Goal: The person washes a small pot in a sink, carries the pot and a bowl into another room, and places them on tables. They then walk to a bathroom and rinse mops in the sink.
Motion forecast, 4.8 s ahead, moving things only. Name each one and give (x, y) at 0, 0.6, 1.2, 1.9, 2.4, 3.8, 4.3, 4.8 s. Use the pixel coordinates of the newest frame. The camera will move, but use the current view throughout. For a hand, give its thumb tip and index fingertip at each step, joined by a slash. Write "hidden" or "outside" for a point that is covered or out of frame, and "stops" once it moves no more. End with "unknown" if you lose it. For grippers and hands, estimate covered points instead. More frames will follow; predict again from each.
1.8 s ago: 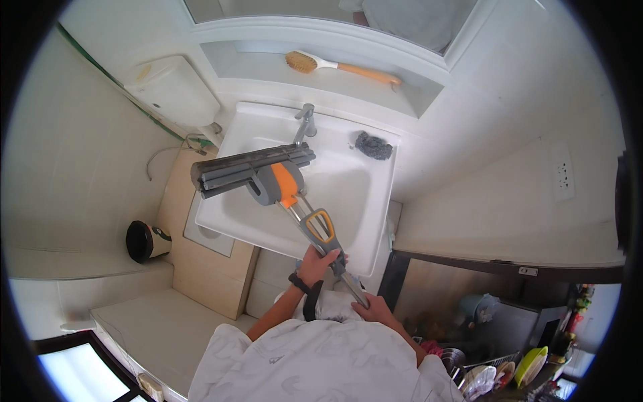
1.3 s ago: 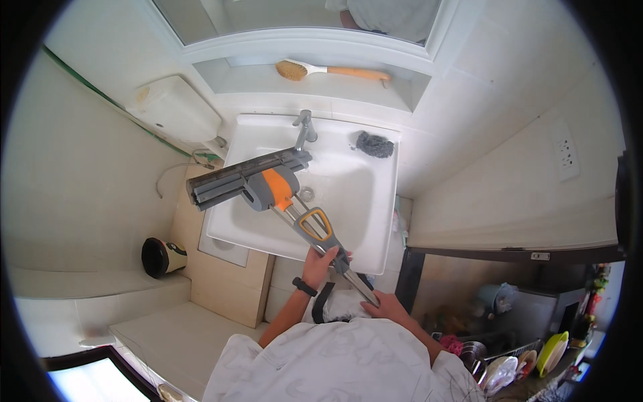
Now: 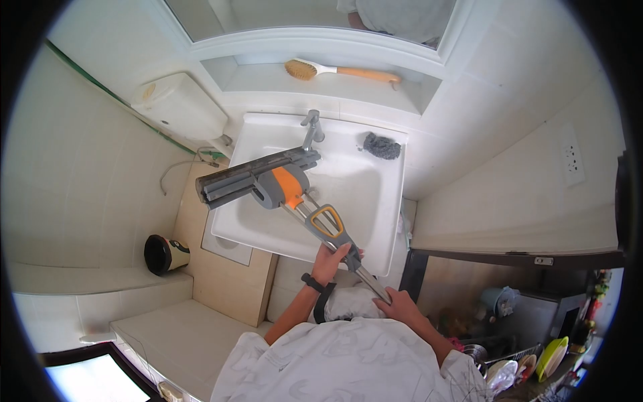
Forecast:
gray and orange sponge mop: (312, 214) (307, 219) (311, 214) (319, 224) (315, 231) (335, 218) stops
left hand: (347, 244)/(351, 244) (342, 252)/(347, 253) (345, 246)/(350, 247) (352, 258)/(357, 259) (343, 260)/(348, 261) (362, 245)/(349, 243) stops

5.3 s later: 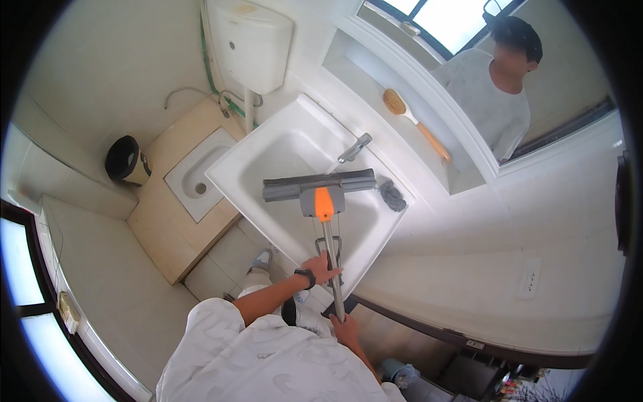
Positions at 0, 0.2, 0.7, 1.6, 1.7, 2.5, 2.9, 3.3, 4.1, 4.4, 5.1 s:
gray and orange sponge mop: (328, 233) (326, 233) (311, 234) (319, 238) (319, 239) (309, 236) (306, 233) (308, 234) (337, 234) stops
purple sponge mop: hidden hidden hidden hidden hidden hidden hidden hidden (220, 346) (220, 346) (236, 351)
left hand: (341, 270)/(324, 262) (338, 275)/(321, 264) (321, 275)/(307, 268) (318, 276)/(307, 277) (318, 280)/(307, 281) (323, 284)/(312, 290) (325, 287)/(317, 288) (325, 286)/(316, 286) (347, 285)/(337, 286) (286, 299)/(281, 297) (243, 388)/(238, 394)
right hand: (331, 314)/(337, 321) (329, 319)/(335, 325) (321, 323)/(326, 330) (324, 319)/(327, 326) (326, 318)/(328, 327) (327, 319)/(330, 323) (325, 317)/(330, 321) (324, 315)/(329, 318) (349, 309)/(358, 313) (348, 307)/(353, 313) (352, 305)/(357, 310)

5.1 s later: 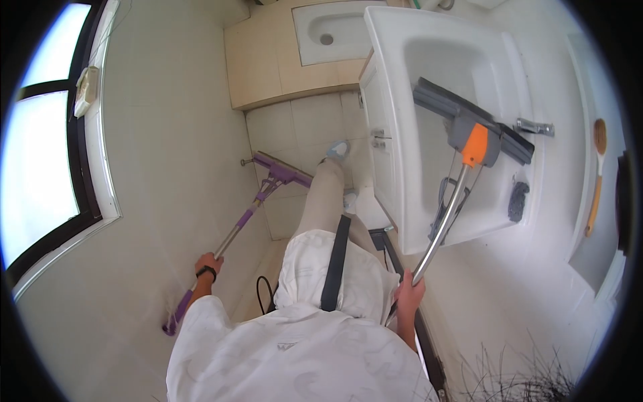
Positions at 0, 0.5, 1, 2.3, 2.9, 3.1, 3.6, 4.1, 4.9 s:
gray and orange sponge mop: (461, 184) (458, 191) (460, 195) (465, 204) (470, 259) (483, 282) (455, 355) (417, 361) (446, 271)
purple sponge mop: (247, 215) (246, 207) (211, 191) (121, 43) hidden hidden hidden (612, 206) (555, 137)
left hand: (222, 258)/(213, 260) (215, 275)/(208, 275) (151, 294)/(144, 289) unknown
right hand: (409, 270)/(407, 278) (409, 273)/(408, 277) (406, 274)/(404, 277) (407, 282)/(403, 287) (402, 339)/(402, 343) (399, 363)/(397, 369) outside (406, 380)/(417, 383) (438, 253)/(438, 252)

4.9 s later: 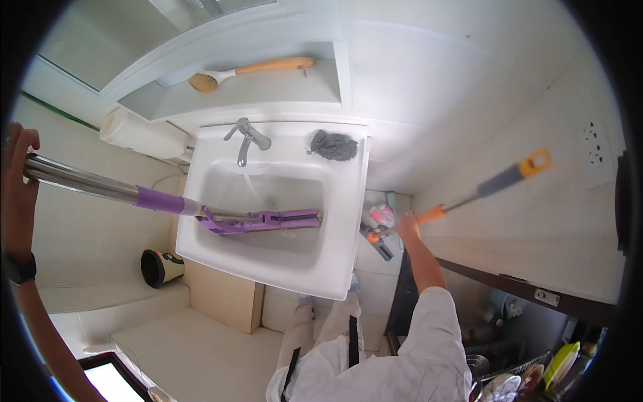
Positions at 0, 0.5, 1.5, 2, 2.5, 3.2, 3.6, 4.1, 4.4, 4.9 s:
gray and orange sponge mop: (427, 217) (432, 187) stops
purple sponge mop: (186, 207) (121, 267) (172, 235) (152, 237) (154, 215) (160, 232) (148, 223) (146, 230) (136, 199) (139, 180)
left hand: (27, 160)/(31, 133) (19, 171)/(19, 168) (294, 362)/(272, 360) (259, 350)/(261, 348) (185, 303)/(194, 296) (240, 339)/(236, 337) (195, 303)/(194, 298) (232, 162)/(242, 162) (254, 177)/(259, 172) (199, 144)/(204, 125)
right hand: (402, 227)/(402, 225) (157, 239)/(144, 163) (118, 194)/(127, 187) (112, 195)/(123, 186) (124, 165)/(128, 168) (121, 188)/(126, 194) (122, 181)/(128, 188) (115, 227)/(123, 242) (124, 181)/(130, 195) (133, 136)/(139, 152)

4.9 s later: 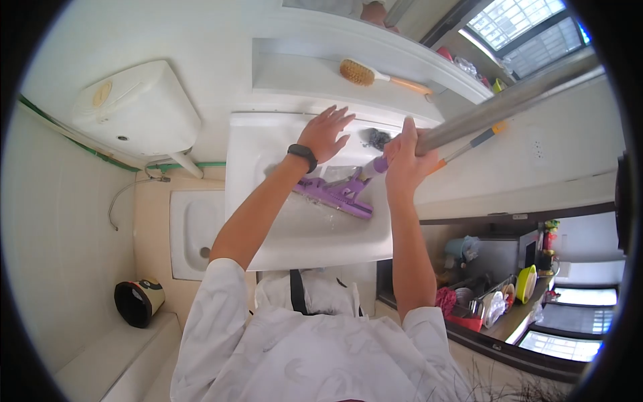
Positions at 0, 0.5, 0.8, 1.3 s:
purple sponge mop: (371, 170) (435, 229) (444, 253) (454, 272)
left hand: (346, 135)/(349, 116) (340, 149)/(341, 142) (398, 245)/(402, 228) (462, 290)/(471, 279)
right hand: (410, 121)/(406, 140) (514, 238)/(496, 252) (515, 276)/(498, 288) (523, 319)/(506, 326)

